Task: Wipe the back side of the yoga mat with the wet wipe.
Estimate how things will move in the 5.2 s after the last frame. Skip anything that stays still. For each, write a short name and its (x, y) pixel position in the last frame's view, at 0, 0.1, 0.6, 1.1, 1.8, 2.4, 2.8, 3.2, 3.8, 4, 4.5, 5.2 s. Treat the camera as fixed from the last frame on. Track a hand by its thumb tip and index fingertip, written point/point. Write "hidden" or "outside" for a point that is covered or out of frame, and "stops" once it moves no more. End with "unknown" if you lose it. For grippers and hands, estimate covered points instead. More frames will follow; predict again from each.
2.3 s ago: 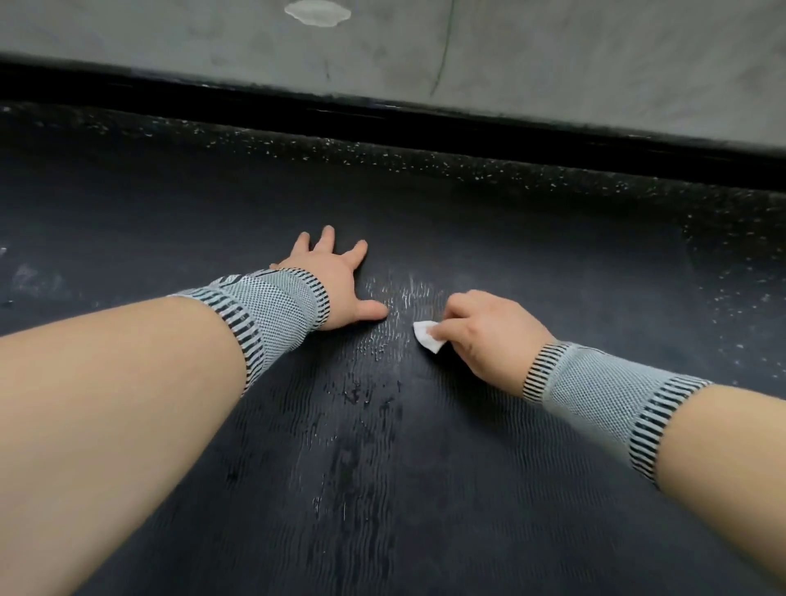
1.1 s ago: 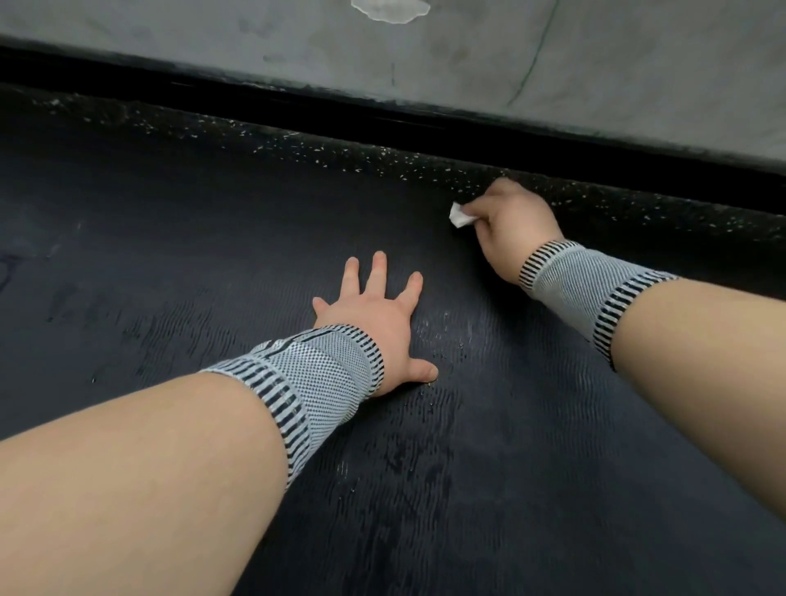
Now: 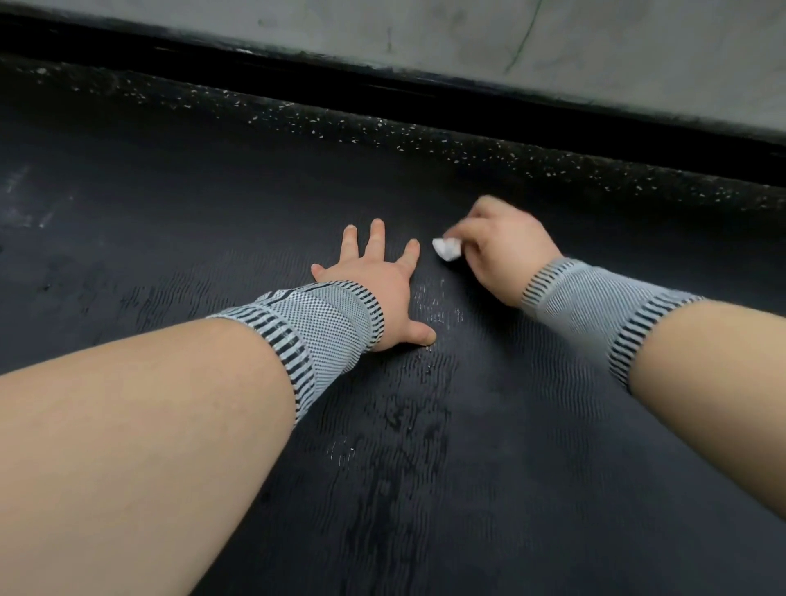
folded white wet wipe: (447, 248) (455, 212) (451, 249) (439, 321) (422, 461) (422, 476) (404, 582) outside outside outside outside outside
left hand: (435, 337)/(414, 235) (435, 337)/(414, 235) (412, 359)/(414, 233) (412, 358)/(403, 242) (392, 443)/(394, 346) (362, 588)/(374, 457) outside/(361, 485) outside/(353, 509) outside/(340, 541) outside/(335, 544) outside/(330, 553) outside/(327, 550)
right hand: (464, 234)/(446, 227) (469, 202)/(458, 190) (467, 237)/(451, 228) (459, 319)/(443, 306) (440, 460)/(429, 440) (442, 465)/(429, 442) (424, 571)/(409, 542) outside outside outside outside outside

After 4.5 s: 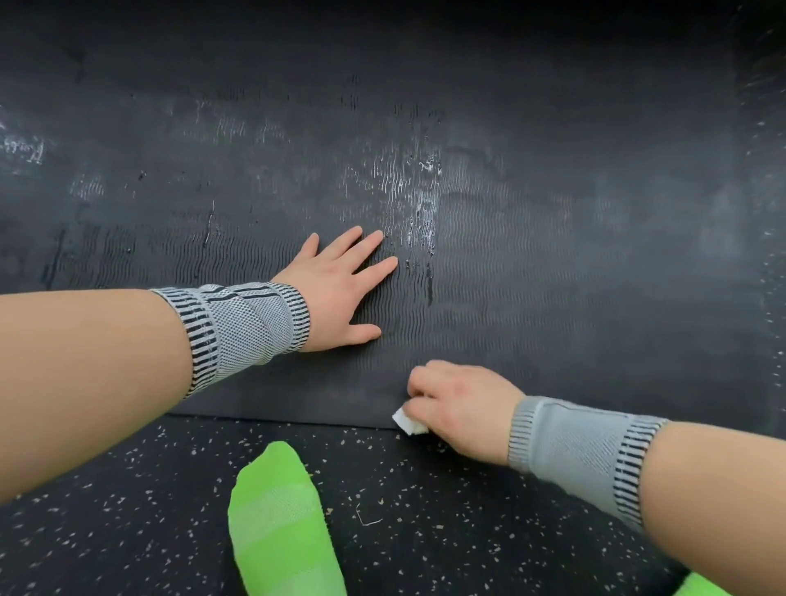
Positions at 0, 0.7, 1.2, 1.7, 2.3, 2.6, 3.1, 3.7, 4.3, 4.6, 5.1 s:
folded white wet wipe: (409, 421) (409, 320) (413, 314) (418, 295) (417, 243) (420, 228) (422, 218) (421, 148) (424, 129) (425, 69) outside
left hand: (382, 325)/(395, 249) (380, 320)/(392, 247) (378, 303)/(394, 245) (381, 274)/(392, 227) (378, 247)/(387, 206) (374, 240)/(384, 209) (377, 210)/(384, 187) (384, 153)/(375, 101) (392, 107)/(381, 54) stops
right hand: (440, 435)/(428, 421) (437, 333)/(430, 328) (446, 323)/(436, 319) (449, 306)/(439, 299) (444, 247)/(435, 243) (446, 235)/(435, 232) (443, 215)/(436, 222) (440, 144)/(428, 146) (444, 133)/(431, 128) (436, 54)/(423, 53) outside

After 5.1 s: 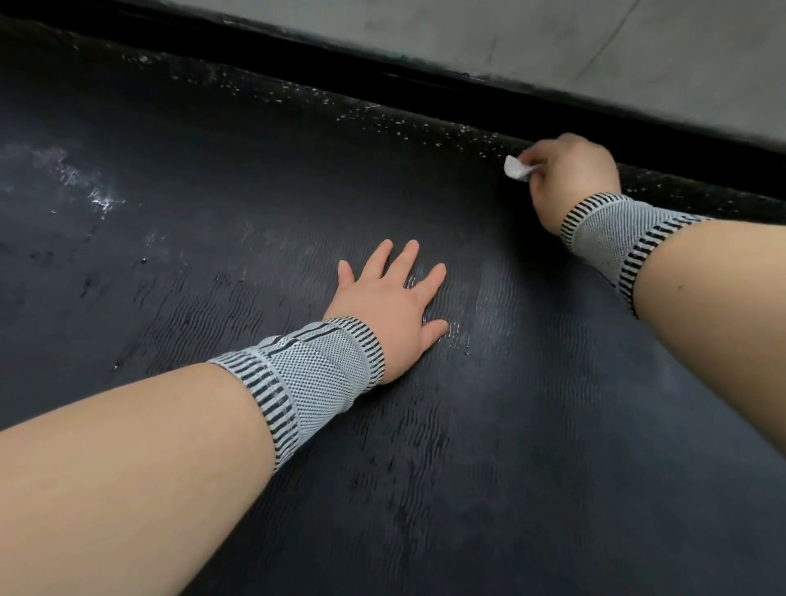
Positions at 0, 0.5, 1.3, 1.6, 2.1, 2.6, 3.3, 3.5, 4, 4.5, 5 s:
folded white wet wipe: (518, 168) (509, 183) (484, 169) (472, 213) (445, 309) (458, 277) (423, 412) (427, 414) (427, 421) (427, 455) (388, 592)
left hand: (445, 317)/(440, 256) (444, 317)/(440, 257) (445, 315)/(439, 256) (445, 316)/(438, 256) (413, 340)/(412, 280) (400, 404)/(403, 324) (398, 407)/(401, 326) (396, 427)/(396, 344) (391, 449)/(394, 364) (365, 518)/(377, 422) (350, 565)/(366, 464)
right hand: (540, 164)/(526, 150) (525, 180)/(512, 167) (500, 171)/(489, 159) (488, 212)/(478, 197) (463, 309)/(444, 291) (475, 280)/(459, 260) (443, 419)/(420, 395) (449, 399)/(420, 385) (448, 428)/(426, 398) (451, 456)/(425, 434) outside

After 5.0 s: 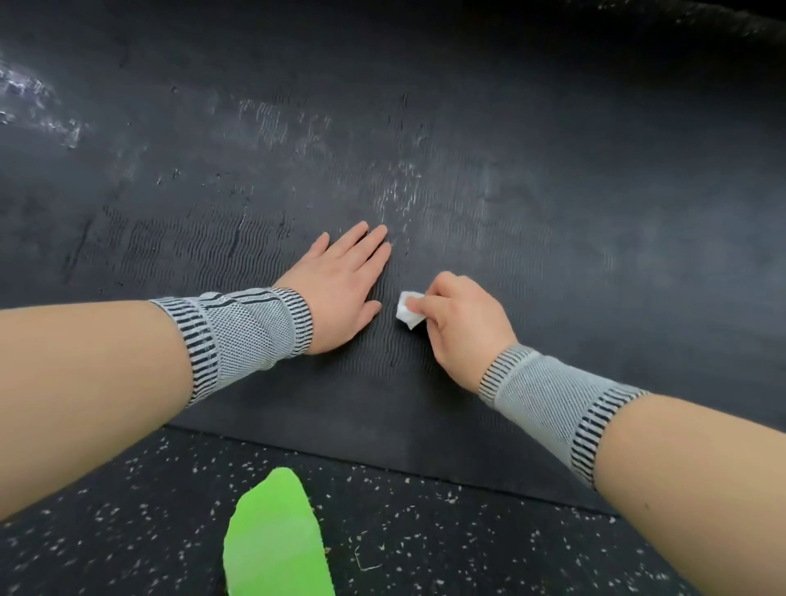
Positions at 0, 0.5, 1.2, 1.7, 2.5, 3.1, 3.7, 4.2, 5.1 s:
folded white wet wipe: (409, 310) (420, 289) (393, 338) (368, 466) (350, 433) (343, 453) (374, 295) (393, 226) (389, 233)
left hand: (381, 298)/(385, 234) (372, 329)/(380, 261) (354, 325)/(371, 264) (345, 323)/(360, 262) (329, 292)/(342, 235) (328, 287)/(344, 236) (332, 279)/(347, 237) (336, 250)/(345, 229) (354, 184)/(353, 139)
right hand: (438, 329)/(416, 317) (438, 287)/(419, 272) (415, 347)/(399, 341) (404, 489)/(390, 472) (389, 446)/(377, 436) (380, 467)/(377, 463) (401, 306)/(388, 299) (410, 221)/(396, 212) (410, 228)/(400, 233)

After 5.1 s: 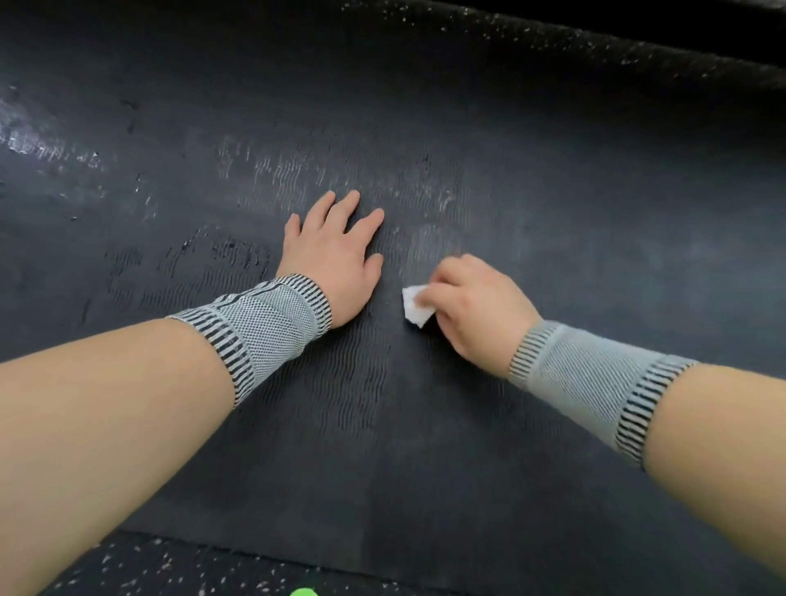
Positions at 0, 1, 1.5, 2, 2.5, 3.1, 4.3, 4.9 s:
folded white wet wipe: (418, 306) (430, 258) (440, 225) (442, 133) (444, 104) (458, 61) (436, 41) (436, 43)
left hand: (377, 251)/(374, 202) (383, 215)/(383, 183) (402, 181)/(399, 135) stops
right hand: (441, 302)/(428, 305) (450, 245)/(439, 258) (460, 217)/(447, 227) (454, 123)/(440, 118) (458, 85)/(446, 84) (471, 46)/(462, 44) (445, 27)/(438, 22) (446, 30)/(439, 24)

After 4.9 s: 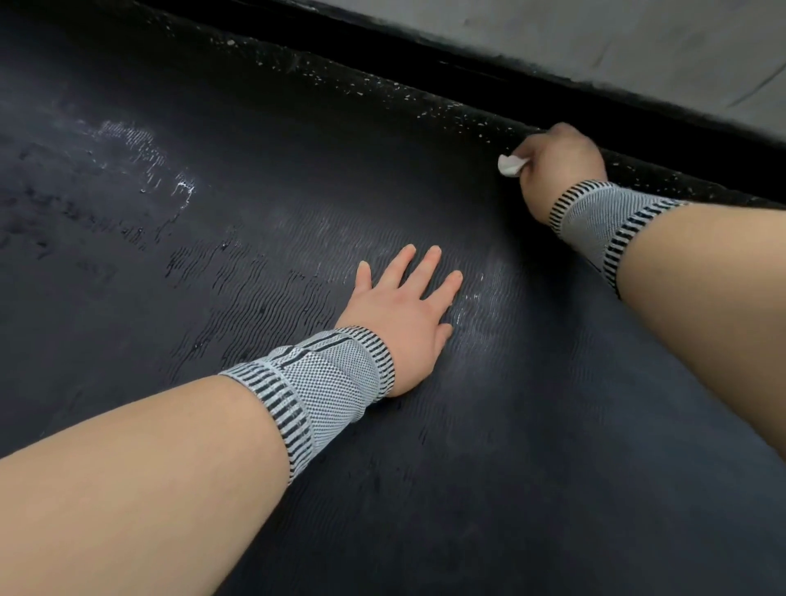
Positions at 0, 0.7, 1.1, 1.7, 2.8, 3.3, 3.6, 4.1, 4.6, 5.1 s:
folded white wet wipe: (511, 165) (484, 232) (466, 286) (474, 289) (415, 426) (365, 560) outside outside outside (316, 592)
left hand: (450, 317)/(455, 262) (450, 322)/(433, 259) (413, 356)/(413, 291) (374, 482)/(392, 339) (319, 588)/(332, 449) outside/(328, 480) outside/(310, 507) outside/(296, 533) outside/(284, 539) outside/(254, 496)
right hand: (524, 156)/(518, 146) (502, 223)/(491, 212) (483, 277)/(466, 264) (493, 282)/(476, 266) (438, 422)/(419, 401) (399, 575)/(384, 557) outside outside outside outside

